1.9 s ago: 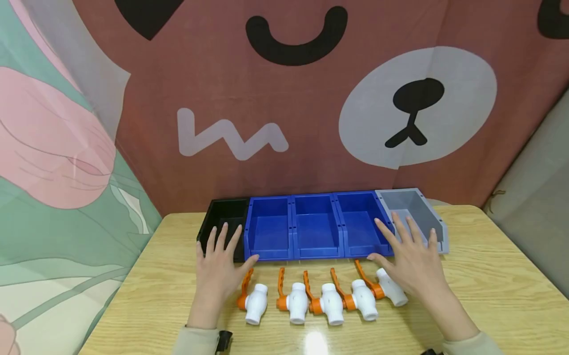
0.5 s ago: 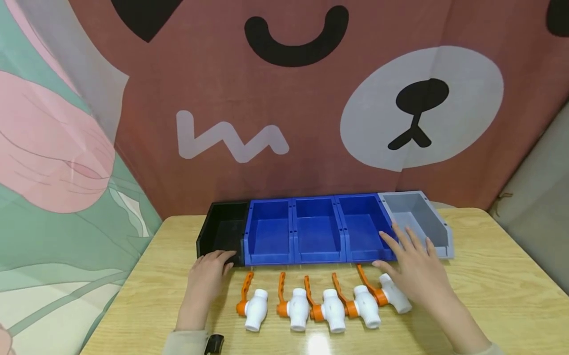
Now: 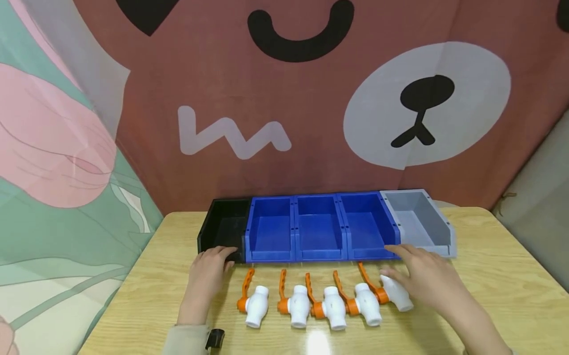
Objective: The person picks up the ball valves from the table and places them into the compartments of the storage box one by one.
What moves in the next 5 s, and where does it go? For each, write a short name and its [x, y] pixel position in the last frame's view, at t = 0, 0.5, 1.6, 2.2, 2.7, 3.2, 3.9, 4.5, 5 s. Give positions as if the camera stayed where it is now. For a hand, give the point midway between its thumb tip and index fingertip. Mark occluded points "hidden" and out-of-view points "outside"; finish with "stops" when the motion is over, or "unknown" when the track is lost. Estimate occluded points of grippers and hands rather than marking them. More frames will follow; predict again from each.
white ball valve with orange handle: [394, 292] [394, 292] [394, 292] [394, 292] [394, 292] [392, 293] [393, 296] [405, 296] [421, 283]
right hand: [386, 260] [386, 265] [389, 269] [387, 280] [384, 290] [390, 302] [393, 305] [407, 307] [425, 295]

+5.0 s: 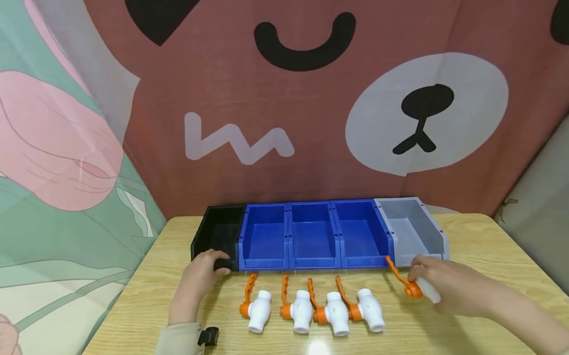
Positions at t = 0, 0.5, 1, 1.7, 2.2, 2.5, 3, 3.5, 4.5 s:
white ball valve with orange handle: [424, 288] [428, 260] [424, 241] [416, 230] [410, 235] [408, 239] stops
right hand: [428, 300] [426, 273] [421, 251] [414, 239] [409, 243] [408, 246] [408, 246] [401, 243] [406, 246]

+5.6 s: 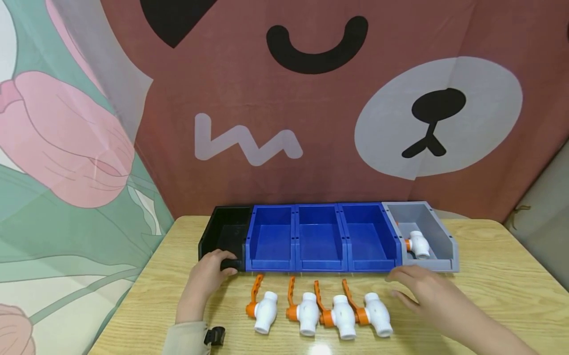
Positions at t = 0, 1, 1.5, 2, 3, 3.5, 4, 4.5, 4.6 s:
white ball valve with orange handle: [374, 314] [374, 314] [374, 315] [374, 317] [382, 312] [385, 310] [388, 298] [387, 286] [386, 284]
right hand: [390, 289] [370, 322] [367, 327] [371, 328] [383, 326] [383, 323] [385, 312] [383, 300] [383, 298]

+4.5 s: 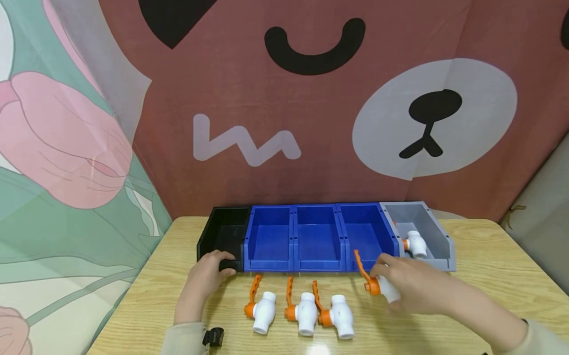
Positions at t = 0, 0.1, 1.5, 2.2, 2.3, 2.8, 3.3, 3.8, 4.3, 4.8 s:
white ball valve with orange handle: [385, 286] [384, 283] [372, 247] [368, 242] [367, 241] [364, 240] [361, 242] stops
right hand: [381, 299] [381, 297] [368, 255] [364, 251] [363, 251] [361, 247] [359, 249] stops

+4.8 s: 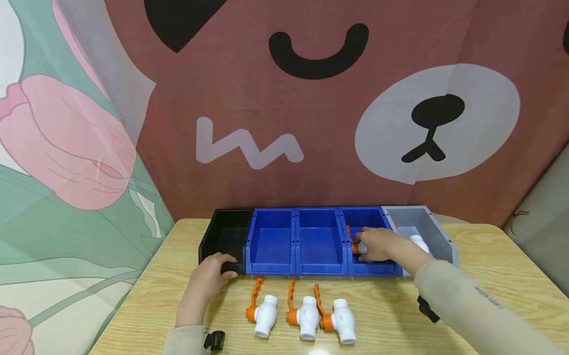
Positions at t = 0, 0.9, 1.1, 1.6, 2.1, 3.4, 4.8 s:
right hand: [360, 254] [366, 252] [369, 253] [379, 259] [393, 257] [417, 261] [418, 268]

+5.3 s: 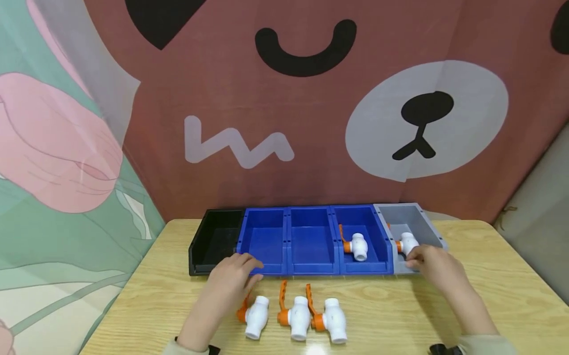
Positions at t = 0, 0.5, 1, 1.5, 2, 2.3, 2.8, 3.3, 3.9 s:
left hand: [264, 274] [298, 290] [316, 305] [336, 320] [343, 326] [344, 329] [346, 332] [347, 331] [341, 333]

